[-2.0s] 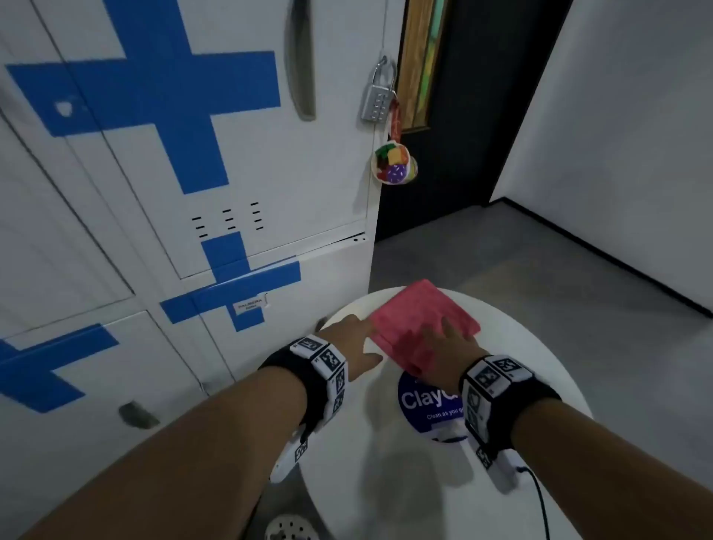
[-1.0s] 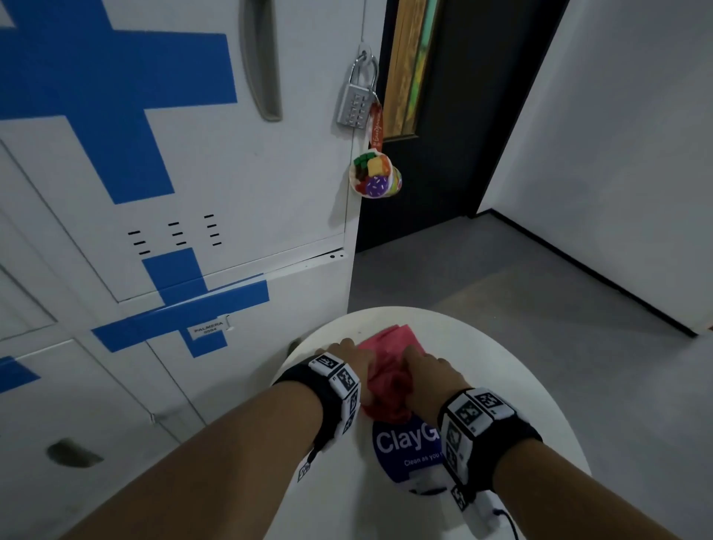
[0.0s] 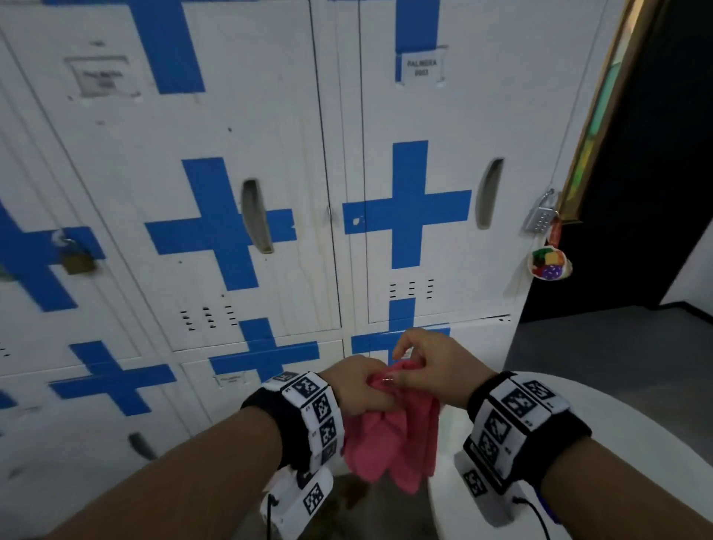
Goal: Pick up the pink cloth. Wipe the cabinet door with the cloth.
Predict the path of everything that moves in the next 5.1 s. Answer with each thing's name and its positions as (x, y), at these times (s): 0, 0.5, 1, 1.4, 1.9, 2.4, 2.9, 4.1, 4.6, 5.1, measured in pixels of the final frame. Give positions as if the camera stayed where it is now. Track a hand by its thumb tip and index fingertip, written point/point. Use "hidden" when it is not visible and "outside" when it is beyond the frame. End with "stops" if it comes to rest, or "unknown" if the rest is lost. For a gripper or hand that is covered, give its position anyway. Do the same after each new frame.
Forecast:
pink cloth: (393, 432) (293, 389) (234, 329) (241, 287) (255, 255) (307, 189) (311, 185) (340, 234) (318, 197) (313, 193)
left hand: (402, 405)/(393, 398) (301, 353)/(296, 349) (241, 255)/(245, 264) (248, 255)/(261, 222) (234, 185)/(247, 176) (167, 229)/(107, 152) (171, 258)/(91, 165) (171, 268)/(107, 174) stops
right hand: (382, 376)/(395, 359) (290, 318)/(282, 304) (184, 314)/(229, 232) (221, 295)/(231, 193) (245, 233)/(232, 172) (293, 202)/(320, 129) (274, 208)/(286, 145) (321, 256)/(284, 229) (340, 185)/(322, 152) (274, 216)/(265, 156)

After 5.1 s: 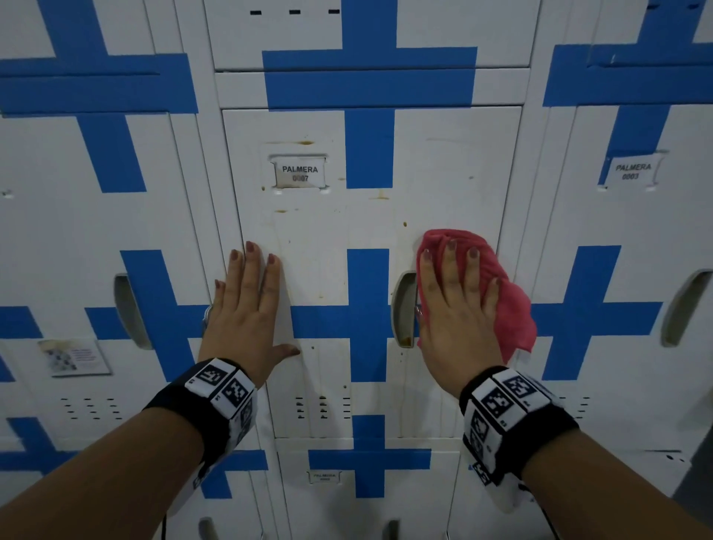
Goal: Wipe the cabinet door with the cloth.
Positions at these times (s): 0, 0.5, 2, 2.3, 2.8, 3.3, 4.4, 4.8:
pink cloth: (479, 294) (479, 314) (477, 351) (479, 368) (481, 378) (499, 242) (512, 232) (507, 215)
left hand: (301, 352)/(267, 258) (302, 350)/(267, 257) (300, 351)/(268, 259) (300, 352)/(268, 260) (300, 352)/(268, 260) (299, 352)/(267, 261) (301, 352)/(270, 260) (297, 348)/(273, 242)
right hand: (425, 311)/(430, 250) (422, 339)/(426, 282) (428, 383)/(422, 332) (459, 416)/(424, 360) (476, 443)/(449, 368) (470, 279)/(476, 203) (473, 270)/(492, 191) (446, 227)/(449, 167)

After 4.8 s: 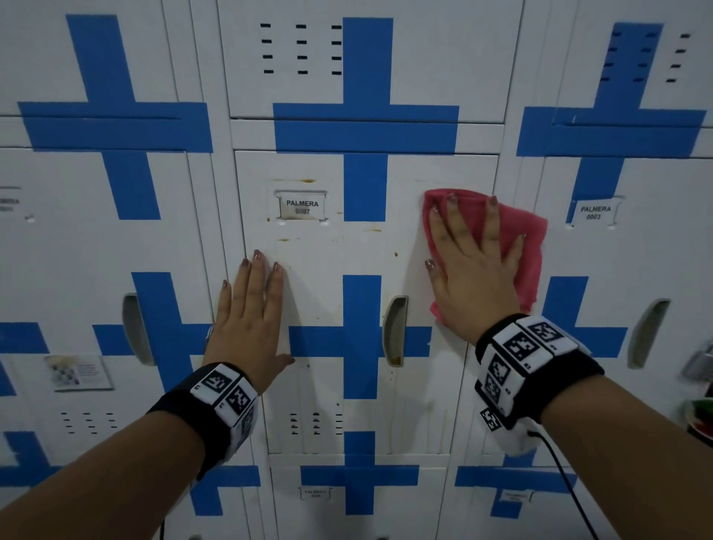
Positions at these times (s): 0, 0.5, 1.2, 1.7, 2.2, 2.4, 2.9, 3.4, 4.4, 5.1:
pink cloth: (486, 251) (462, 274) (495, 228) (455, 262) (485, 234) (469, 229) (441, 253) (445, 276) (432, 214) (441, 252)
right hand: (432, 259)/(435, 206) (438, 317)/(392, 267) (440, 235)/(462, 180) (417, 293)/(395, 235) (447, 232)/(466, 178) (419, 237)/(434, 180) (397, 278)/(386, 218) (412, 312)/(395, 251) (393, 232)/(378, 170) (419, 292)/(382, 235)

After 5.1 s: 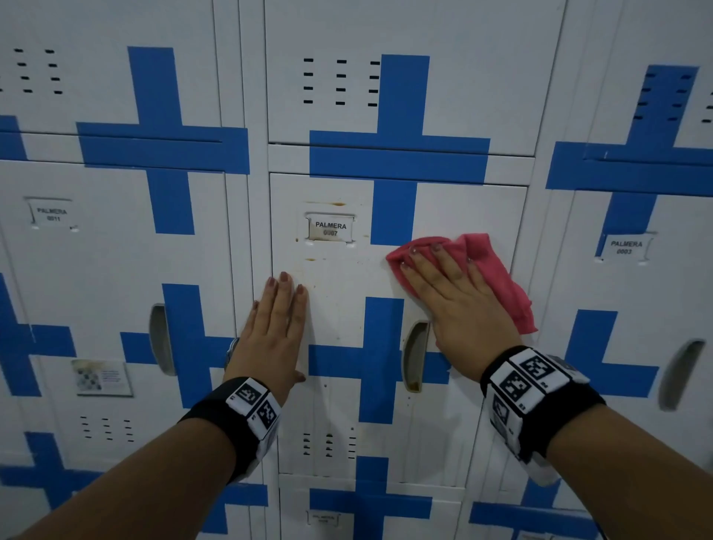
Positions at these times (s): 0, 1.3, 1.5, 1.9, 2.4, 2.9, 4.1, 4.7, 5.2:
pink cloth: (466, 278) (436, 290) (410, 280) (409, 390) (411, 411) (291, 304) (302, 269) (301, 256) (313, 254)
left hand: (313, 376)/(294, 288) (311, 382)/(297, 287) (326, 374)/(294, 284) (419, 366)/(400, 319) (382, 337)/(395, 331) (262, 253)/(277, 235) (317, 239)/(301, 187) (318, 222)/(285, 169) (344, 226)/(326, 169)
right hand: (441, 318)/(407, 259) (403, 326)/(362, 277) (408, 299)/(360, 265) (404, 286)/(386, 302) (399, 342)/(379, 327) (439, 290)/(452, 240) (424, 309)/(452, 247) stops

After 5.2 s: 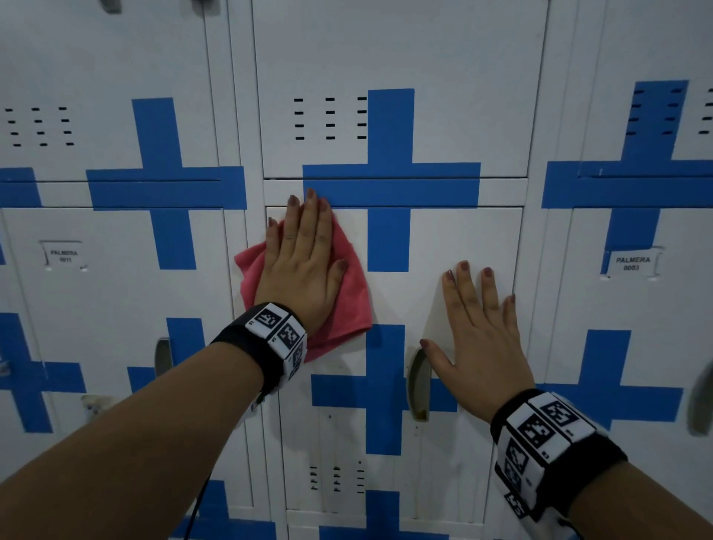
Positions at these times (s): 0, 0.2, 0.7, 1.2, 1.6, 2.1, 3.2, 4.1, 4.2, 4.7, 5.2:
pink cloth: (310, 284) (317, 283) (331, 287) (330, 300) (290, 312) (303, 293) (304, 310) (255, 310) (261, 315) (272, 343) (280, 369)
left hand: (340, 255)/(319, 201) (358, 259)/(342, 204) (376, 272)/(370, 218) (352, 282)/(375, 249) (311, 299)/(294, 249) (356, 301)/(311, 228) (334, 319)/(354, 286) (275, 292)/(272, 260) (291, 319)/(287, 276) (298, 379)/(317, 322) (294, 413)/(322, 352)

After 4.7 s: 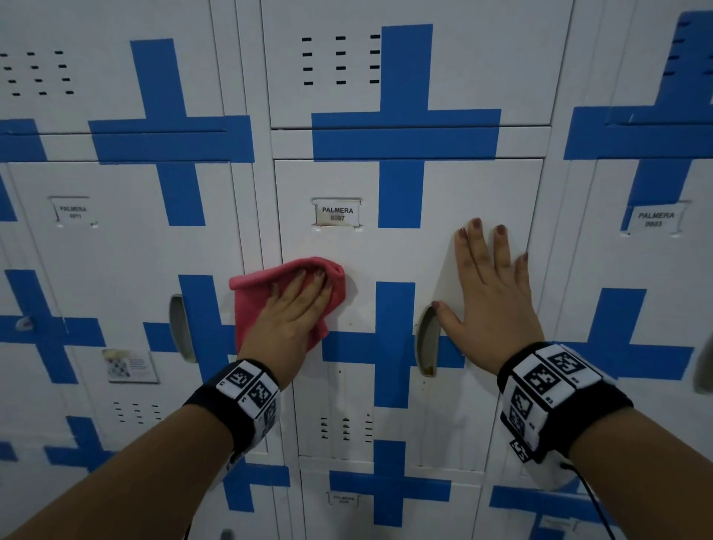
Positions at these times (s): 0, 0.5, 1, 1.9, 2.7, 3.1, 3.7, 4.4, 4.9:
pink cloth: (283, 301) (291, 326) (362, 297) (328, 337) (300, 353) (305, 391) (313, 337) (364, 345) (356, 378)
left hand: (309, 336)/(327, 280) (306, 368)/(332, 310) (380, 324)/(406, 275) (335, 382)/(373, 339) (322, 435)/(335, 330) (332, 444)/(340, 363) (346, 362)/(329, 298) (385, 372)/(405, 322) (359, 425)/(400, 379)
right hand: (438, 301)/(463, 231) (442, 299)/(463, 232) (446, 297)/(463, 232) (459, 322)/(464, 266) (461, 339)/(459, 280) stops

